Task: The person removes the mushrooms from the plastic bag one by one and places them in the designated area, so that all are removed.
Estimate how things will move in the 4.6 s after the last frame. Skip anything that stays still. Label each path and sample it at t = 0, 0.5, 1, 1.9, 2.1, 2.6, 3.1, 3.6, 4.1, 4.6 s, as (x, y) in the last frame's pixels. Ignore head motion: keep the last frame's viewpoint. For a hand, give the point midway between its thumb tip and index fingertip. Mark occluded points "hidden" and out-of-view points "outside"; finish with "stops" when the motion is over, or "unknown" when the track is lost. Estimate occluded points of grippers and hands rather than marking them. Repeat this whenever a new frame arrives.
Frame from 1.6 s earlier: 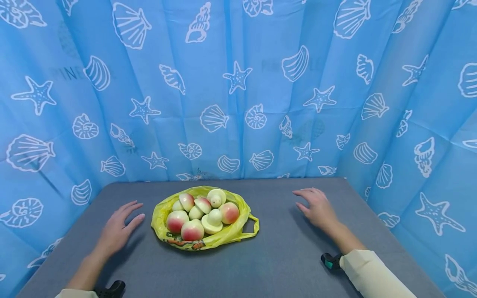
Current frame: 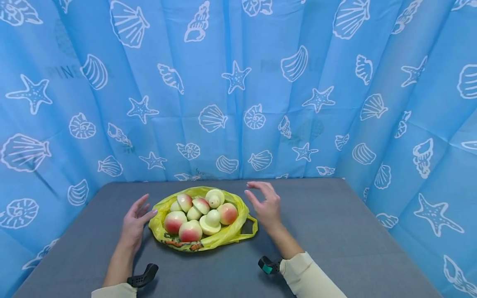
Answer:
red and cream toy mushroom: (227, 213) (227, 213) (227, 213) (227, 213) (227, 213) (229, 210) (238, 193) (252, 191) (260, 190) (262, 193)
left hand: (156, 202) (166, 209) (171, 213) stops
right hand: (251, 188) (239, 188) (231, 200) (228, 209) (228, 209) (232, 204) (243, 189) (258, 186) (267, 186) (270, 187)

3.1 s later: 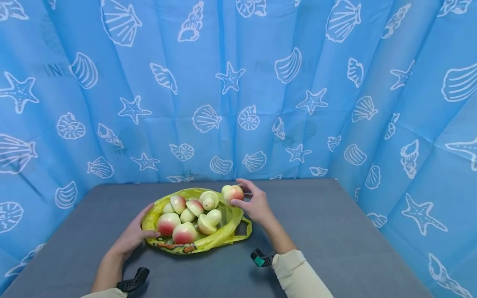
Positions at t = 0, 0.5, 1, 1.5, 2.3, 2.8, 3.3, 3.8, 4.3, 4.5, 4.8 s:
red and cream toy mushroom: (233, 195) (246, 192) (254, 191) (256, 194) (255, 190) (252, 188) stops
right hand: (238, 190) (252, 187) (261, 187) (264, 188) (261, 187) (260, 185) (260, 184) (255, 178) (245, 181) (241, 185) (236, 192)

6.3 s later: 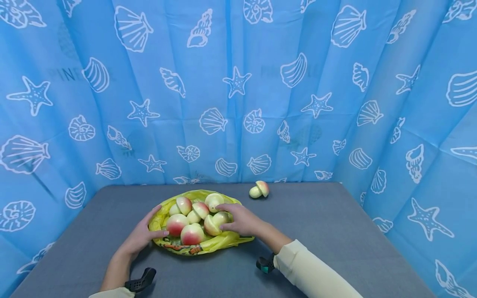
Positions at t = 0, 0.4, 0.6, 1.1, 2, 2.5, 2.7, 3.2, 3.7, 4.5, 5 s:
red and cream toy mushroom: (215, 223) (215, 224) (215, 224) (220, 221) (233, 206) (244, 206) (249, 204) (266, 208) (282, 200) (282, 192) (280, 191)
right hand: (222, 218) (223, 218) (223, 218) (224, 214) (238, 201) (250, 201) (256, 200) (273, 203) (291, 198) (293, 192) (291, 193)

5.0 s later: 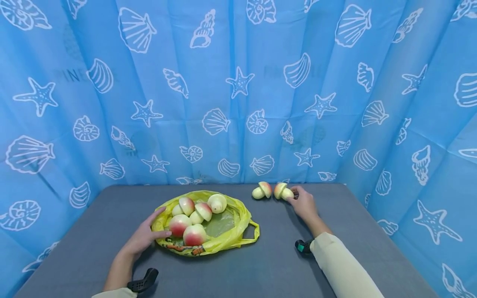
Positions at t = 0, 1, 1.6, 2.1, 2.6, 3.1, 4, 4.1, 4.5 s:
right hand: (294, 194) (294, 196) (297, 189) (295, 180) (283, 181) (267, 187) (240, 196) (238, 196) (227, 199)

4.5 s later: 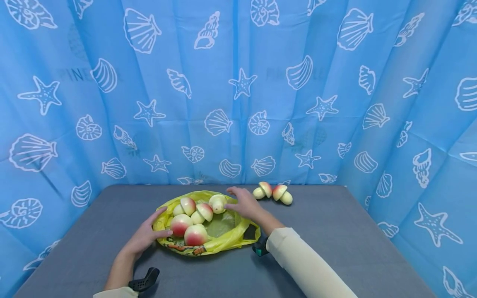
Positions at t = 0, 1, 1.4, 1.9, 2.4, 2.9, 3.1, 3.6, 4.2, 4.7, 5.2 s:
red and cream toy mushroom: (218, 204) (217, 203) (217, 203) (218, 203) (221, 201) (232, 192) (240, 184) (260, 176) (279, 174) (296, 178) (302, 189)
right hand: (229, 199) (218, 201) (219, 201) (219, 202) (223, 200) (234, 189) (242, 183) (263, 175) (283, 172) (299, 175) (307, 186)

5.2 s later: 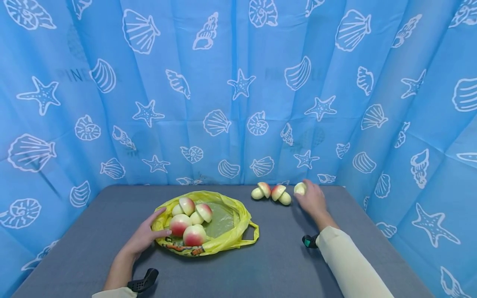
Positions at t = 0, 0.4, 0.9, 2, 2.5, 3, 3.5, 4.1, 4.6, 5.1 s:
right hand: (305, 186) (303, 190) (302, 192) (302, 196) (302, 195) (300, 195) (300, 194) (296, 182) (278, 181) (264, 188)

